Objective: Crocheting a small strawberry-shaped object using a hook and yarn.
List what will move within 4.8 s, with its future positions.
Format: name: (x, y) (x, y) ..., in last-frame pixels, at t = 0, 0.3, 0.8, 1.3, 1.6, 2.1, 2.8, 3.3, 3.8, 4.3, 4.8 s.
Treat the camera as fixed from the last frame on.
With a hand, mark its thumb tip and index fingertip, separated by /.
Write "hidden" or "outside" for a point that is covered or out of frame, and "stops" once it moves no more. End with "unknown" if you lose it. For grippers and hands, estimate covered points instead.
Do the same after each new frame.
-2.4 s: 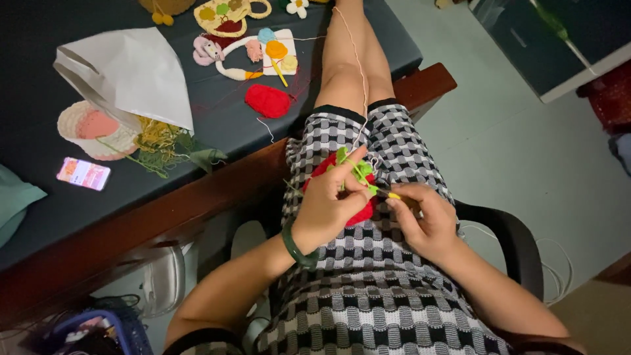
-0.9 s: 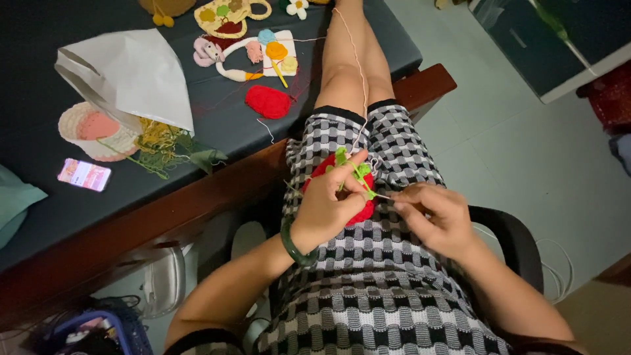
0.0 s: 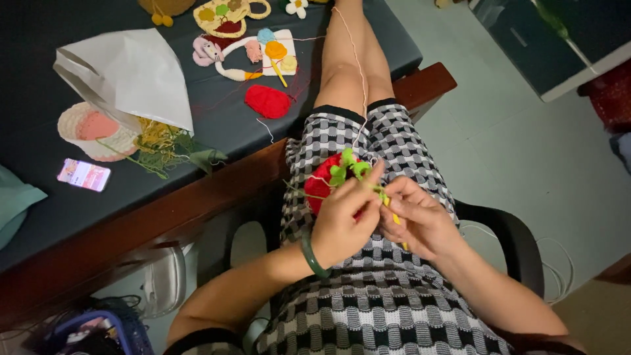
yellow-handled crochet hook: (394, 216) (394, 196) (394, 194) (397, 198) (396, 207) (397, 212) (395, 200) (393, 198) (392, 195) (393, 201) (391, 190)
left hand: (372, 202)/(382, 165) (369, 194)/(361, 148) (364, 198)/(360, 146) (358, 201)/(363, 151) (367, 208)/(375, 159) (366, 194)/(383, 167) (362, 201)/(376, 177) (365, 199)/(374, 180) (371, 197)/(362, 151) (379, 201)/(373, 155) (364, 194)/(365, 153)
right hand: (391, 205)/(381, 192) (391, 200)/(397, 183) (390, 198)/(389, 193) (398, 201)/(393, 200) (398, 210)/(379, 190) (394, 201)/(383, 177) (407, 204)/(385, 199) (410, 208)/(383, 200) (400, 209)/(383, 202) (393, 197)/(392, 185) (403, 195)/(382, 186)

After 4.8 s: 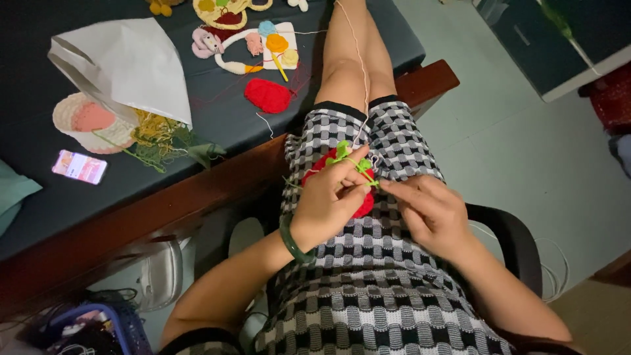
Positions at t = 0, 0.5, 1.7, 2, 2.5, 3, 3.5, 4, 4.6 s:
yellow-handled crochet hook: (393, 188) (394, 195) (393, 217) (395, 197) (401, 198) (400, 198) (404, 206) (398, 217) (397, 195)
left hand: (366, 191)/(368, 150) (369, 200)/(376, 164) (375, 202)/(382, 197) (365, 200)/(373, 173) (362, 199)/(369, 164) (364, 202)/(369, 157) (366, 204)/(378, 160) (367, 202)/(386, 169) (369, 196)/(368, 153)
right hand: (405, 193)/(385, 183) (400, 203)/(383, 188) (387, 204)/(379, 189) (389, 203)/(392, 186) (397, 201)/(396, 182) (392, 201)/(393, 181) (398, 208)/(386, 182) (398, 210)/(382, 197) (393, 200)/(403, 182)

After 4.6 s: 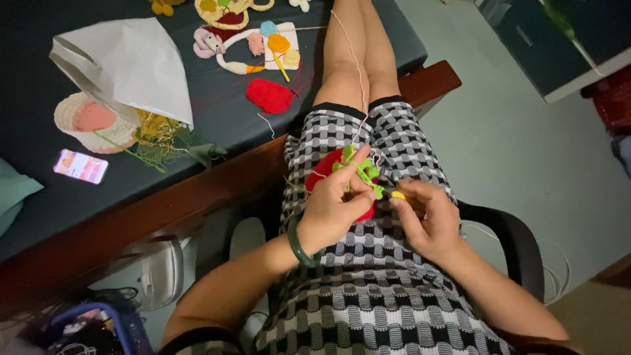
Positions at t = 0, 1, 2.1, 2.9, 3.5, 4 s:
yellow-handled crochet hook: (398, 195) (410, 206) (403, 195) (404, 197) (394, 197) (396, 187)
left hand: (370, 196)/(369, 153) (361, 206)/(373, 157) (359, 181)/(372, 145) (366, 195)/(371, 190) (376, 190)/(371, 152) (369, 182)/(371, 168)
right hand: (394, 200)/(404, 182) (405, 210)/(397, 182) (399, 198)/(388, 185) (412, 205)/(385, 199) (390, 198)/(387, 187) (407, 193)/(387, 182)

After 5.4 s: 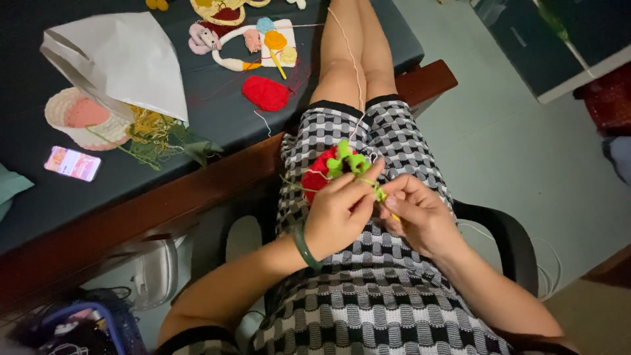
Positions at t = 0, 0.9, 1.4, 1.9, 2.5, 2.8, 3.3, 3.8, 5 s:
red and green crocheted strawberry: (337, 171) (342, 171) (335, 170) (348, 173) (338, 168) (337, 168) (334, 169) (350, 172) (352, 172)
yellow-handled crochet hook: (393, 214) (405, 201) (394, 206) (397, 191) (400, 197) (405, 204) (395, 208) (396, 187) (397, 206)
left hand: (370, 195)/(378, 191) (363, 202)/(376, 160) (364, 192)/(387, 172) (366, 196)/(366, 150) (358, 200)/(374, 156) (358, 201)/(376, 155) (359, 193)/(382, 159) (364, 188)/(375, 152) (363, 186)/(369, 148)
right hand: (387, 199)/(379, 188) (397, 201)/(386, 188) (390, 204)/(378, 191) (392, 198)/(402, 178) (398, 198)/(399, 177) (402, 206)/(398, 177) (395, 208)/(378, 194) (396, 194)/(389, 178) (393, 193)/(383, 165)

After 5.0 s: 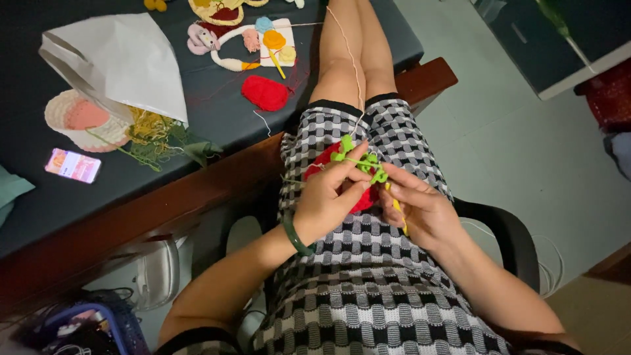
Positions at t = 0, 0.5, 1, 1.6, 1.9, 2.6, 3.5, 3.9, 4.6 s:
yellow-handled crochet hook: (396, 205) (397, 187) (399, 187) (407, 189) (407, 189) (398, 187) (386, 194) (400, 188) (397, 200)
left hand: (362, 185)/(368, 147) (363, 185)/(369, 146) (365, 188)/(375, 154) (362, 189)/(373, 153) (363, 191)/(374, 153) (361, 191)/(373, 152) (365, 188)/(364, 154) (359, 191)/(365, 144) (368, 197)/(377, 162)
right hand: (392, 192)/(382, 164) (398, 196)/(394, 177) (402, 194)/(389, 184) (413, 197)/(385, 191) (414, 196)/(385, 191) (413, 195)/(383, 186) (385, 192)/(382, 178) (403, 195)/(385, 187) (397, 202)/(379, 191)

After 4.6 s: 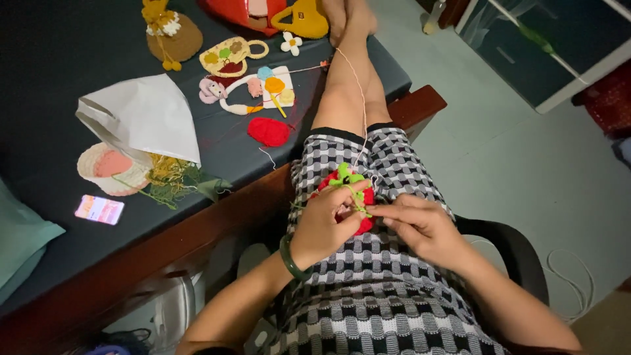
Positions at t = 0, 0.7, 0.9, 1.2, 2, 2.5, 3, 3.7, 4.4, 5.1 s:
yellow-handled crochet hook: (389, 218) (385, 221) (384, 224) (390, 212) (393, 220) (389, 226) (387, 210) (389, 211) (386, 220) (394, 204)
left hand: (362, 218)/(368, 184) (364, 218)/(376, 191) (363, 215)/(378, 211) (364, 217)/(364, 176) (361, 220)/(372, 187) (362, 220)/(373, 185) (361, 211)/(360, 176) (356, 213)/(359, 170) (355, 213)/(374, 200) (360, 209)/(368, 196)
right hand: (389, 220)/(371, 211) (382, 222)/(369, 213) (379, 218)/(375, 212) (383, 217)/(387, 196) (395, 223)/(377, 201) (391, 225)/(373, 217) (384, 217)/(384, 204) (392, 214)/(385, 213) (386, 221)/(369, 208) (399, 210)/(386, 199)

